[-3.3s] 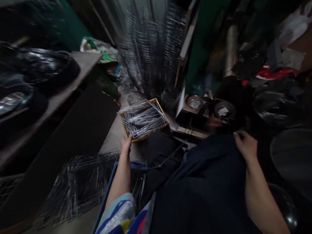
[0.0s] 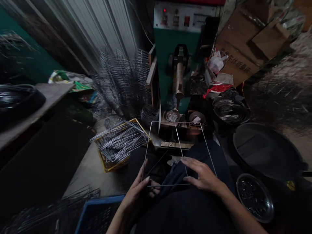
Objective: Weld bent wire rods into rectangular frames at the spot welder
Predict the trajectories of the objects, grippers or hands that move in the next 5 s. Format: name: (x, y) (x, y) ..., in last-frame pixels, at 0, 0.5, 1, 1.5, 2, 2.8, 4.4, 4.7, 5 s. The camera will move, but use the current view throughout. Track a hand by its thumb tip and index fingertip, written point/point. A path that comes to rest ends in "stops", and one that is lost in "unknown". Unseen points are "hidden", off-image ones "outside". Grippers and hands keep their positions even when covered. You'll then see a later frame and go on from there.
rectangular bent wire frame: (179, 152) (178, 150) (178, 149) (179, 149) (179, 150) (180, 148) (195, 159) (186, 165) (186, 164)
straight wire rod: (181, 149) (191, 146) (179, 147) (181, 148) (189, 148) (181, 147) (201, 125) (193, 131) (191, 130)
left hand: (151, 176)/(146, 163) (151, 175)/(144, 163) (152, 173)/(146, 160) (154, 172)/(148, 159) (155, 173)/(148, 160) (156, 174)/(149, 160) (164, 186)/(161, 167) (158, 158)/(154, 141) (169, 132)/(172, 128)
right hand: (186, 179)/(181, 160) (192, 172)/(188, 156) (183, 177)/(178, 161) (185, 177)/(180, 161) (188, 172)/(185, 158) (184, 178)/(179, 161) (219, 125)/(218, 127) (210, 130)/(209, 131) (210, 129)/(209, 131)

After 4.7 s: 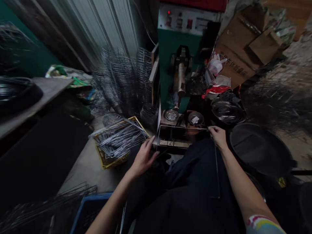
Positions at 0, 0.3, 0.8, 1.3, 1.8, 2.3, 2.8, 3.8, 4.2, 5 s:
rectangular bent wire frame: (186, 160) (186, 159) (187, 157) (192, 154) (191, 140) (192, 142) (192, 146) (188, 151) (181, 141) (182, 140)
straight wire rod: (193, 128) (191, 128) (193, 127) (200, 125) (203, 118) (205, 122) hidden hidden (181, 138) (182, 137)
left hand: (159, 152)/(156, 136) (170, 128)/(172, 125) (163, 126)/(164, 129) (160, 158)/(162, 162) (166, 168)/(168, 163) (167, 162)/(171, 159) (164, 167)/(168, 154) (164, 174)/(159, 160) (158, 168)/(152, 155) (158, 170)/(151, 155)
right hand: (209, 127)/(207, 129) (209, 127)/(208, 128) (210, 126)/(209, 126) (221, 127)/(221, 128) (226, 122)/(227, 125) (225, 125)/(225, 127) unknown

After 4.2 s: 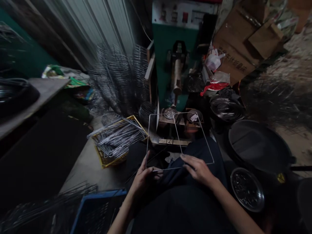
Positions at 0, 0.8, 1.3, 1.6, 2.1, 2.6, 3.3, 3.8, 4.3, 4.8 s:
rectangular bent wire frame: (177, 140) (178, 139) (179, 137) (179, 137) (179, 135) (179, 134) (179, 134) (179, 135) (172, 100) (168, 92)
straight wire rod: (178, 136) (179, 135) (180, 134) (180, 133) (180, 132) (180, 131) (180, 131) (180, 132) (173, 98) (168, 90)
left hand: (154, 168)/(149, 154) (154, 169)/(148, 154) (154, 168)/(149, 152) (154, 168)/(149, 152) (154, 165)/(150, 150) (158, 165)/(151, 150) (158, 163)/(155, 149) (158, 163)/(155, 148) (158, 120)/(153, 111) (155, 109)/(149, 102)
right hand: (186, 166)/(180, 157) (186, 171)/(180, 162) (187, 170)/(181, 162) (187, 170)/(181, 161) (187, 167)/(180, 159) (188, 166)/(181, 158) (188, 166)/(181, 157) (189, 165)/(181, 157) (180, 120)/(180, 112) (179, 107)/(179, 105)

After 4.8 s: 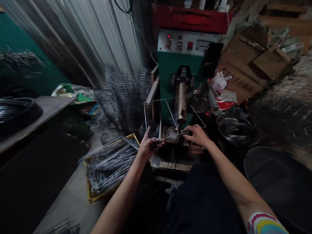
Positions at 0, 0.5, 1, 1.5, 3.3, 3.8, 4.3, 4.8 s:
rectangular bent wire frame: (172, 118) (171, 116) (173, 119) (170, 154) hidden (181, 155) (178, 155) (174, 153)
straight wire rod: (172, 115) (171, 114) (172, 117) (171, 153) hidden (181, 162) (177, 161) (173, 159)
left hand: (156, 139)/(150, 128) (156, 138)/(150, 127) (156, 138)/(150, 128) (146, 192)/(145, 169) unknown
right hand: (184, 136)/(184, 133) (188, 128)/(188, 126) (202, 122)/(200, 126) (208, 170)/(207, 173) outside outside unknown

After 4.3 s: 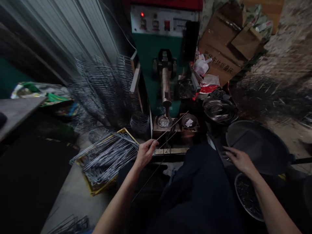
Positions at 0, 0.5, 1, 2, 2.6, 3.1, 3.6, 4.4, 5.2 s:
rectangular bent wire frame: (167, 135) (164, 135) (164, 134) (162, 130) (163, 127) (162, 126) (160, 127) (164, 123) (124, 152)
straight wire rod: (167, 140) (163, 140) (163, 140) (160, 138) (161, 134) (160, 134) hidden hidden hidden
small metal piece: hidden hidden hidden (167, 125) (167, 122) (166, 120) (165, 119) (170, 117) hidden
left hand: (157, 142)/(159, 145) (154, 141)/(156, 145) (153, 140)/(156, 144) (153, 139)/(156, 142) (154, 138)/(157, 140) (154, 136)/(157, 138) (153, 136)/(157, 138) (155, 127)/(157, 131) (118, 158)/(122, 162)

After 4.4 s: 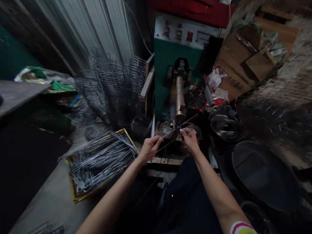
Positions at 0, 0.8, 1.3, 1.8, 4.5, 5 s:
rectangular bent wire frame: (173, 135) (126, 163) hidden hidden hidden hidden
rectangular bent wire frame: hidden hidden hidden hidden (131, 198) (136, 210)
left hand: (163, 138)/(164, 143) (118, 171)/(121, 175) unknown
right hand: (180, 129)/(181, 133) (200, 170)/(201, 166) (198, 168)/(199, 165) (199, 165)/(199, 163) (245, 171)/(251, 170) unknown

